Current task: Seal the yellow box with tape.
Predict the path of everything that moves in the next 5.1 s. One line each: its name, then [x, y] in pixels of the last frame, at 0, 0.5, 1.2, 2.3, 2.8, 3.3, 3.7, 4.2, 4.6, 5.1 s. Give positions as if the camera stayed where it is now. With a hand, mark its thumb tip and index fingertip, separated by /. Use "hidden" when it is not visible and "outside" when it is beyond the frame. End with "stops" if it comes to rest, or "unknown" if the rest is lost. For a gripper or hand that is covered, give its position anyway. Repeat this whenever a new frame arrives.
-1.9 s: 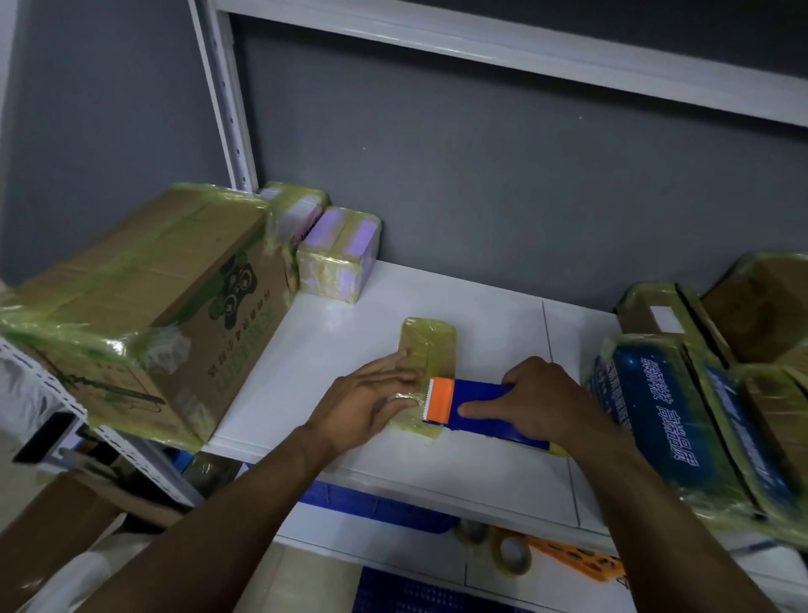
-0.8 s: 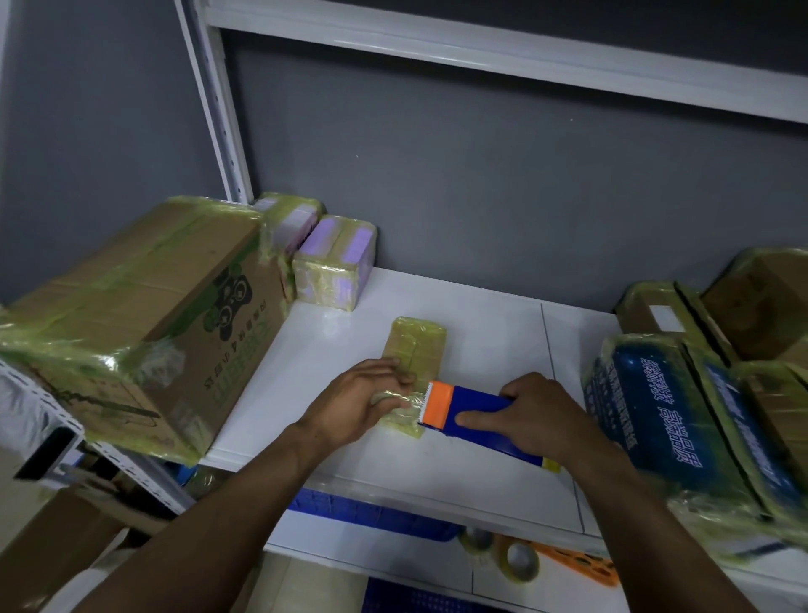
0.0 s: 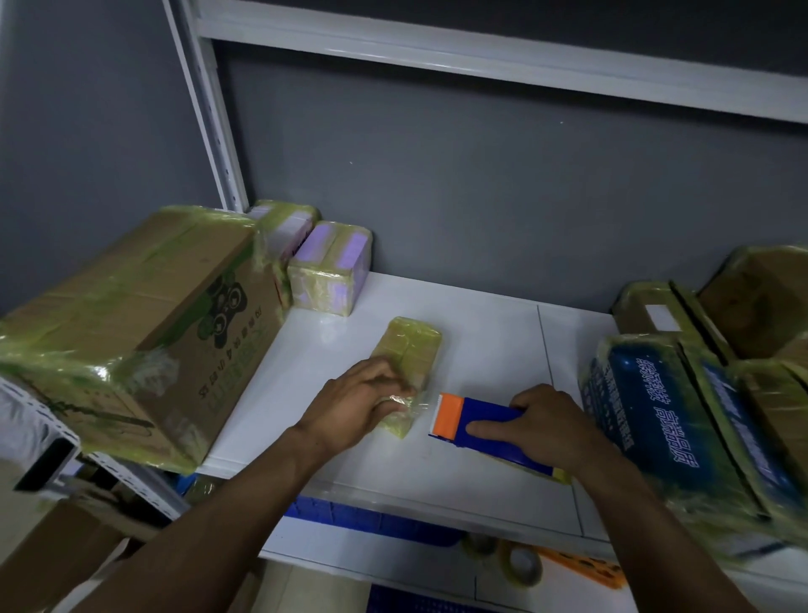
small yellow taped box: [405, 372] [398, 367] [398, 360] [368, 356] [350, 353] [360, 377] [349, 363] [373, 354] stops
blue and orange tape dispenser: [490, 430] [487, 432] [464, 426] [416, 395] [437, 367] [435, 361] [426, 376] [436, 398] [422, 403] [389, 408]
left hand: [408, 405]/[411, 392] [387, 395]/[391, 386] [410, 407]/[401, 377] [372, 395]/[359, 373] [360, 391]/[336, 350] [326, 379]/[341, 346] [354, 397]/[360, 363] [339, 372]/[349, 346] [359, 366]/[369, 392] [321, 376]/[336, 398]
right hand: [465, 426]/[503, 434] [462, 428]/[501, 442] [439, 425]/[484, 429] [405, 391]/[442, 391] [426, 357]/[458, 378] [426, 342]/[459, 372] [414, 364]/[443, 383] [426, 390]/[446, 399] [417, 392]/[444, 408] [385, 394]/[391, 406]

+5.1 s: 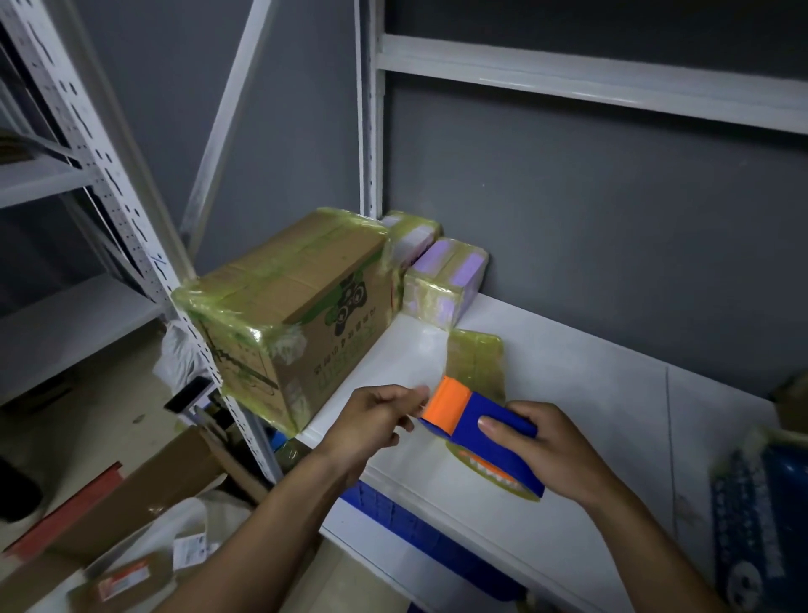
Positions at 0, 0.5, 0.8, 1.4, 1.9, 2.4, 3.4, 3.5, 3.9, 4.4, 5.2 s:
small yellow taped box: [476, 372] [476, 372] [476, 372] [476, 372] [476, 372] [476, 372] [482, 374] [484, 375] [488, 380] [492, 381] [465, 395]
blue and orange tape dispenser: [484, 435] [489, 438] [515, 423] [508, 409] [519, 414] [517, 407] [527, 413] [529, 414] [565, 421] [563, 423] [546, 447]
left hand: [423, 385]/[433, 409] [385, 385]/[391, 392] [419, 389]/[425, 391] [417, 380]/[421, 384] [409, 386]/[414, 391] [417, 390]/[424, 393] [455, 402]/[465, 378] [458, 398]/[469, 383] [466, 394]/[480, 378] [488, 406]/[489, 389] [457, 423]/[460, 393]
right hand: [483, 420]/[485, 433] [472, 429]/[500, 443] [498, 420]/[545, 434] [482, 409]/[529, 399] [495, 409]/[544, 416] [493, 410]/[544, 388] [498, 413]/[544, 402] [498, 411]/[548, 406] [538, 421]/[586, 416] [536, 422]/[587, 424] [519, 444]/[566, 439]

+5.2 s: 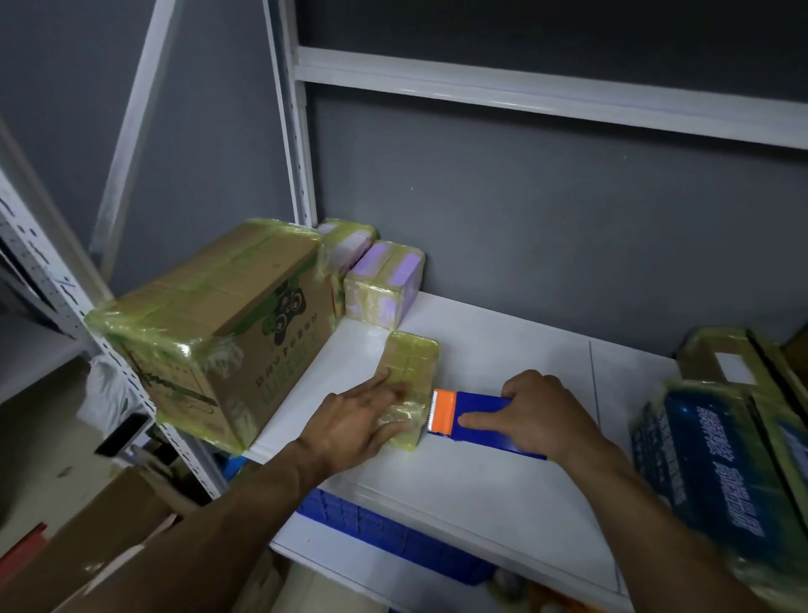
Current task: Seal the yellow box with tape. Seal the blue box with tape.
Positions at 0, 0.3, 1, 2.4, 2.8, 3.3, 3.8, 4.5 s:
small yellow taped box: [408, 386] [404, 385] [410, 390] [408, 375] [368, 373] [349, 357] [345, 333] [345, 334]
blue and orange tape dispenser: [485, 422] [484, 426] [506, 461] [449, 432] [446, 407] [430, 381] [445, 359] [678, 394]
left hand: [401, 413]/[404, 385] [381, 413]/[418, 389] [394, 416]/[407, 404] [418, 417]/[404, 406] [384, 413]/[355, 371] [361, 388]/[338, 347] [348, 371]/[355, 331] [552, 397]/[548, 348]
right hand: [460, 424]/[502, 413] [459, 428]/[498, 421] [476, 455]/[518, 458] [433, 426]/[474, 430] [436, 400]/[475, 412] [422, 374]/[459, 396] [435, 343]/[464, 373] [689, 350]/[680, 404]

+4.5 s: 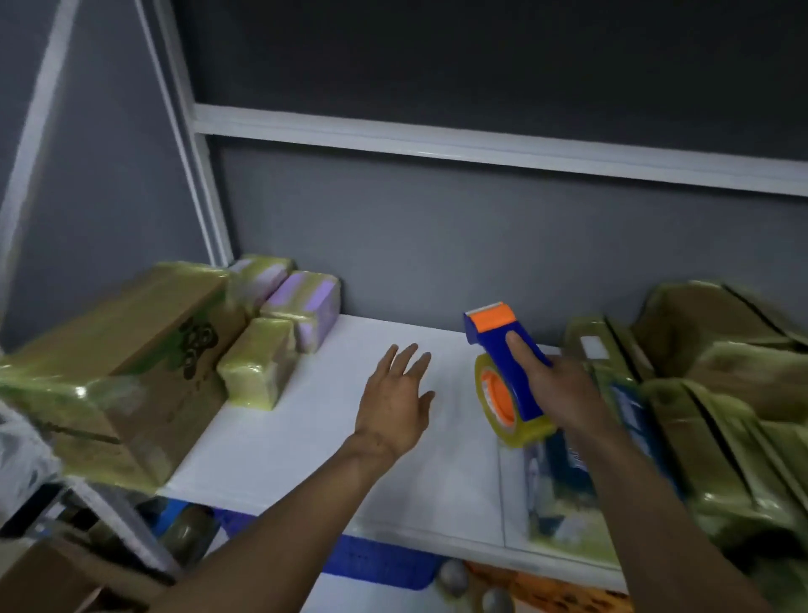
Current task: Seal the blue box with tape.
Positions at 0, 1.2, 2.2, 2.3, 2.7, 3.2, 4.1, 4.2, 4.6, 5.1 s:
blue and orange tape dispenser: [509, 370] [570, 392] [428, 351] [427, 355] [418, 349] [425, 339] [416, 347] [406, 348] [419, 350] [415, 361]
blue printed box: [600, 461] [457, 429] [432, 420] stops
left hand: [430, 389]/[425, 349] [459, 418]/[453, 380] [398, 444]/[396, 386] [397, 437]/[378, 379] [339, 343]/[351, 352] [364, 340]/[374, 346] [319, 350]/[325, 355] [311, 355]/[315, 359] [278, 369]/[291, 371] [295, 389]/[297, 394]
right hand: [509, 334]/[514, 378] [570, 379]/[590, 413] [409, 326]/[441, 351] [405, 328]/[436, 352] [387, 325]/[430, 344] [404, 324]/[430, 341] [391, 323]/[428, 341] [380, 328]/[418, 342] [390, 335]/[427, 340] [376, 355]/[417, 341]

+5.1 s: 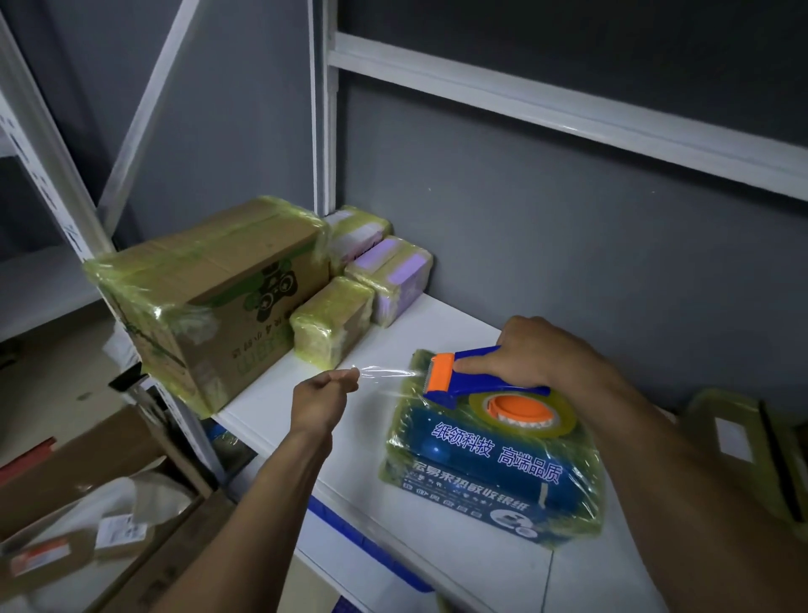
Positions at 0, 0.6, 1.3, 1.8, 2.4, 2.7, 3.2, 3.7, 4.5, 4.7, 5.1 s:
blue and orange tape dispenser: [496, 388] [490, 396] [491, 392] [497, 394] [511, 393] [535, 403] [476, 395] [474, 395] [494, 409] stops
blue printed box: [492, 452] [492, 452] [492, 452] [496, 455] [490, 452] [488, 453] [437, 440] [439, 441] [433, 436] stops
left hand: [355, 369]/[355, 374] [390, 409]/[391, 413] [412, 385]/[418, 370] [417, 409]/[432, 373] [406, 401]/[417, 378] [411, 401]/[423, 377] [365, 392]/[390, 356] [397, 394]/[399, 367] [395, 387]/[404, 361] [397, 384]/[409, 354] [417, 408]/[426, 376]
right hand: [451, 366]/[505, 364] [448, 370]/[506, 374] [480, 355]/[484, 356] [508, 369]/[513, 381] [526, 363]/[521, 352] [532, 367]/[533, 356] [477, 359]/[475, 351] [483, 359]/[474, 346] [496, 374]/[485, 365] [496, 370]/[488, 364] [503, 371]/[495, 363]

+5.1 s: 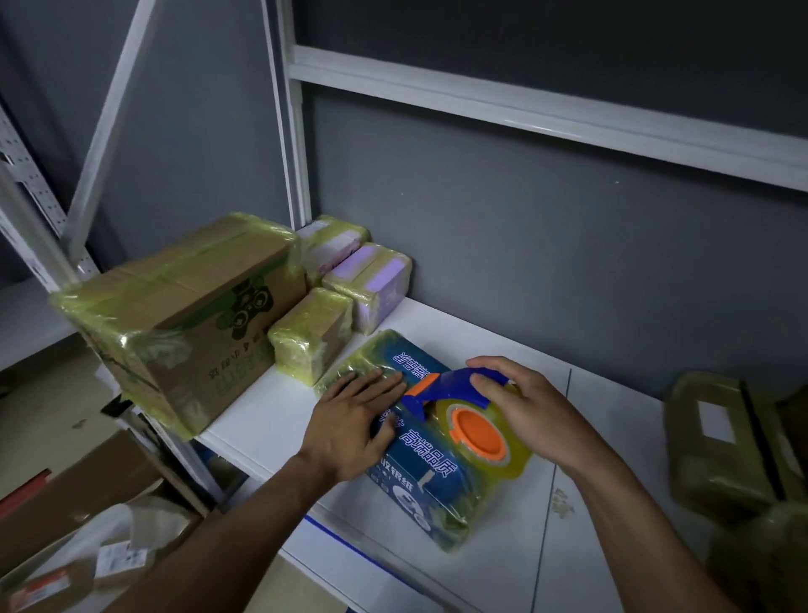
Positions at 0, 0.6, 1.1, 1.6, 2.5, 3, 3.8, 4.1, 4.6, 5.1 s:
blue and orange tape dispenser: [467, 412] [489, 421] [488, 422] [505, 429] [520, 448] [539, 446] [539, 458] [546, 468] [567, 494] [558, 496]
blue printed box: [414, 439] [423, 431] [428, 427] [431, 425] [439, 418] [450, 406] [459, 401] [463, 399] [470, 396] [472, 393]
left hand: [395, 415]/[403, 382] [401, 401]/[416, 370] [411, 406]/[430, 380] [415, 401]/[437, 377] [437, 413]/[463, 386] [446, 393]/[474, 373] [467, 402]/[492, 387] [463, 402]/[490, 389] [476, 405]/[507, 377] [492, 414]/[512, 401]
right hand: [473, 372]/[466, 365] [493, 379]/[487, 375] [495, 379]/[488, 373] [512, 383]/[508, 375] [522, 399]/[519, 392] [545, 399]/[542, 388] [557, 439]/[557, 417] [561, 450]/[562, 424] [589, 473]/[582, 454] [558, 462]/[561, 515]

